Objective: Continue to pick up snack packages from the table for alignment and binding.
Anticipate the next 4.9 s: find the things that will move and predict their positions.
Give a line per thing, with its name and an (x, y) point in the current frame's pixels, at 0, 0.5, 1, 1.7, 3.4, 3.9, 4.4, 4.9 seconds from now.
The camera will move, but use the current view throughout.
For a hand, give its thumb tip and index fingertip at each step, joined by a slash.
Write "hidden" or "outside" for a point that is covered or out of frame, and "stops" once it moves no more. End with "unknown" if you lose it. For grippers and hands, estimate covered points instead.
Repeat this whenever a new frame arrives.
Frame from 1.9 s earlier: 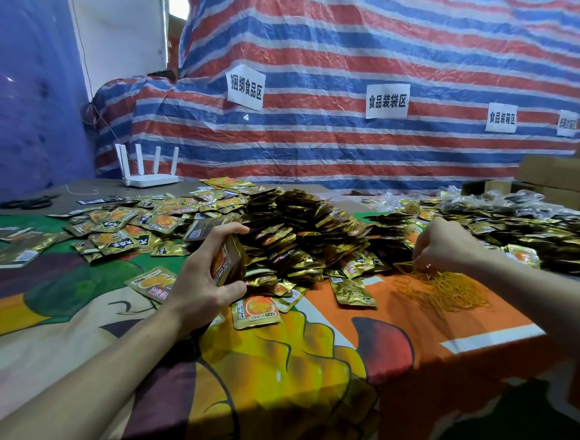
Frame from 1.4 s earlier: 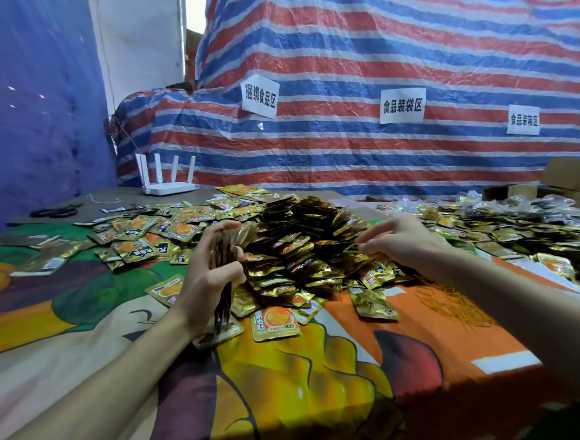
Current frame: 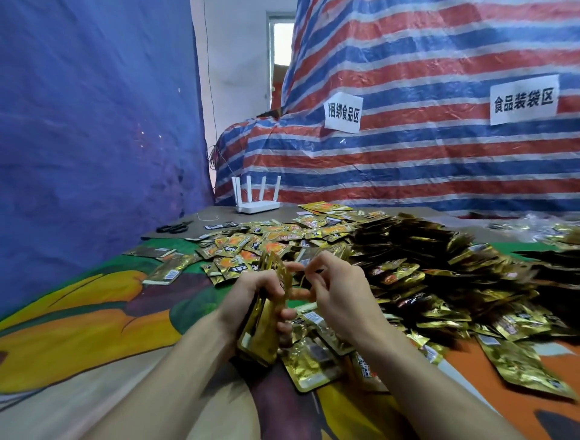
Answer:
stack of gold snack packets: (266, 310) (255, 304) (247, 288) (268, 279) hidden hidden hidden hidden
stack of gold snack packets: hidden hidden hidden hidden hidden hidden (237, 263) (217, 264)
thin yellow rubber band: (299, 279) (293, 265) (286, 278) hidden hidden hidden hidden hidden
left hand: (286, 296)/(313, 270) (270, 279)/(291, 254) (248, 264)/(245, 273) (258, 253)/(277, 265) (247, 255)/(247, 253) (251, 257)/(208, 249) (248, 257)/(221, 254) (219, 254)/(222, 257)
right hand: (309, 269)/(303, 272) (322, 259)/(313, 256) (280, 283)/(289, 254) (244, 302)/(265, 264) (285, 234)/(292, 226) (263, 258)/(269, 239) (250, 263)/(255, 253) (265, 236)/(259, 236)

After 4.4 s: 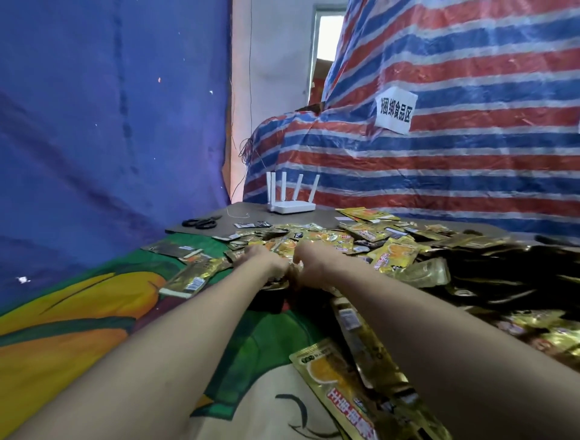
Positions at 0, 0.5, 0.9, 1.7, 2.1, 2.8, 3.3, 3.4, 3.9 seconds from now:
stack of gold snack packets: (276, 277) (255, 279) (271, 253) (332, 334) (331, 343) (336, 342) (321, 352) (321, 348) (350, 322)
left hand: (292, 271)/(256, 263) (259, 266)/(262, 271) (280, 260)/(260, 242) (344, 348)/(382, 344) (329, 366)/(305, 260) (361, 392)/(335, 283) (331, 342)/(353, 330) (325, 336)/(328, 318) (371, 388)/(342, 294)
right hand: (293, 279)/(299, 266) (323, 250)/(314, 249) (356, 242)/(357, 223) (318, 310)/(339, 284) (335, 299)/(345, 292) (359, 251)/(303, 276) (350, 261)/(316, 267) (347, 256)/(316, 270) (388, 243)/(312, 260)

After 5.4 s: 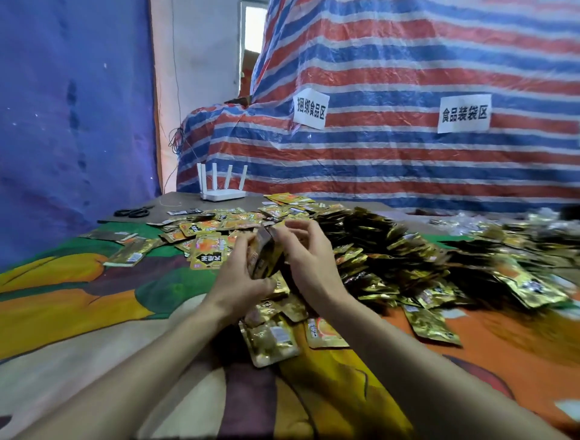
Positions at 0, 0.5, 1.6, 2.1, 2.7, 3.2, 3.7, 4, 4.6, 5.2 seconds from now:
stack of gold snack packets: (265, 254) (300, 293) (278, 273) (274, 271) (269, 268) (246, 271) (237, 266) (240, 271) (236, 268) (228, 271)
thin yellow rubber band: hidden hidden hidden hidden hidden (375, 253) (258, 256) stops
left hand: (276, 284)/(266, 243) (297, 323)/(300, 264) (286, 307)/(279, 255) unknown
right hand: (275, 227)/(280, 223) (493, 298)/(503, 294) (540, 295)/(544, 292) (496, 311)/(506, 304) (498, 289)/(503, 291) (381, 252)/(372, 242) (259, 257)/(262, 247) (264, 256)/(264, 248) (263, 254)/(262, 253) (272, 247)/(267, 256)

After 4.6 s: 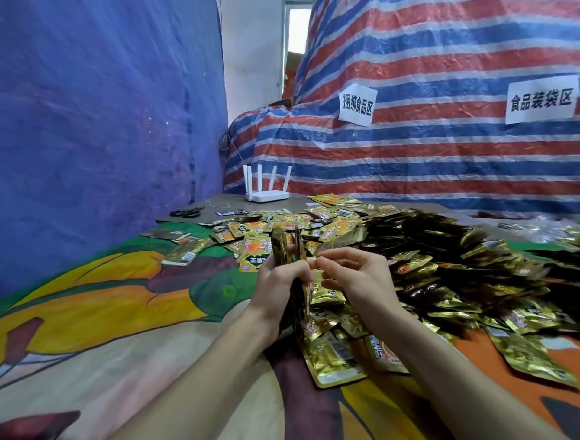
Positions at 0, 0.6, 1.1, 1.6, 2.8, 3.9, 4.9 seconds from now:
stack of gold snack packets: (290, 274) (283, 277) (291, 283) (264, 263) (288, 264) (407, 214) (429, 217)
thin yellow rubber band: (314, 268) (317, 265) (329, 262) (286, 274) hidden hidden hidden
left hand: (317, 279)/(316, 275) (294, 265)/(307, 247) (301, 268)/(318, 264) (257, 244)/(263, 255) (296, 241)/(314, 252) (305, 255)/(313, 262) (280, 251)/(252, 240)
right hand: (318, 260)/(317, 258) (331, 252)/(326, 262) (323, 255)/(318, 227) (272, 298)/(286, 245) (279, 289)/(304, 256) (387, 213)/(406, 212) (308, 236)/(305, 219)

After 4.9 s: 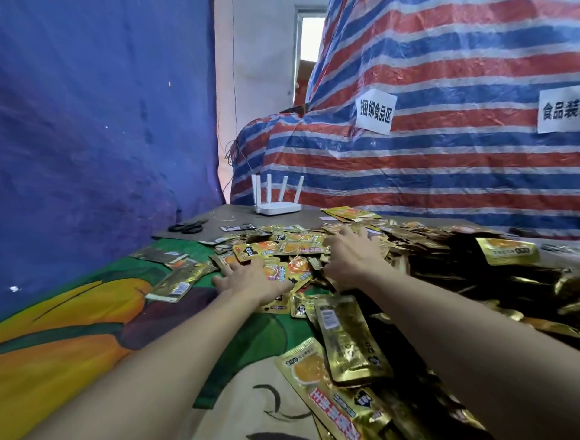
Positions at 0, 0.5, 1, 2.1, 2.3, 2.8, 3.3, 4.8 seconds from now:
stack of gold snack packets: hidden hidden (256, 242) (274, 333) (281, 334) (293, 315) (289, 315) hidden
left hand: (295, 283)/(260, 266) (303, 282)/(271, 251) (258, 263)/(248, 252) (296, 269)/(282, 263) (322, 279)/(299, 275) (341, 298)/(325, 264) (358, 349)/(327, 259) unknown
right hand: (331, 264)/(325, 242) (312, 279)/(317, 263) (302, 260)/(299, 263) (260, 398)/(282, 335) (248, 407)/(273, 320) (249, 372)/(265, 302) (265, 369)/(266, 314) unknown

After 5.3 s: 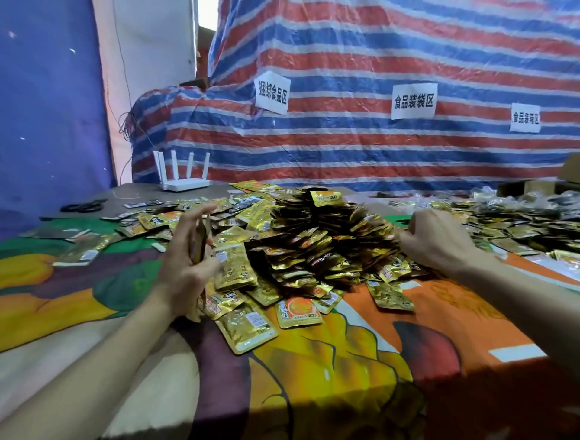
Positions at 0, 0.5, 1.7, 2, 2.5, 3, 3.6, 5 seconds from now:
stack of gold snack packets: (198, 263) (183, 269) (181, 277) (173, 283) (170, 272) (149, 256) (133, 248) (182, 256)
thin yellow rubber band: hidden (195, 238) (203, 253) (218, 248) (237, 221) (174, 261) (176, 251) (186, 250)
left hand: (218, 264)/(224, 211) (197, 257)/(200, 249) (197, 263)/(214, 231) (195, 262)/(216, 234) (182, 253)/(198, 225) (142, 228)/(120, 232) (116, 228)/(120, 234) (182, 235)/(206, 240)
right hand: (411, 236)/(421, 245) (194, 235)/(197, 241) (216, 248)/(220, 259) (221, 246)/(226, 257) (228, 222)/(223, 196) (163, 282)/(163, 237) (210, 249)/(170, 233) (172, 269)/(166, 239)

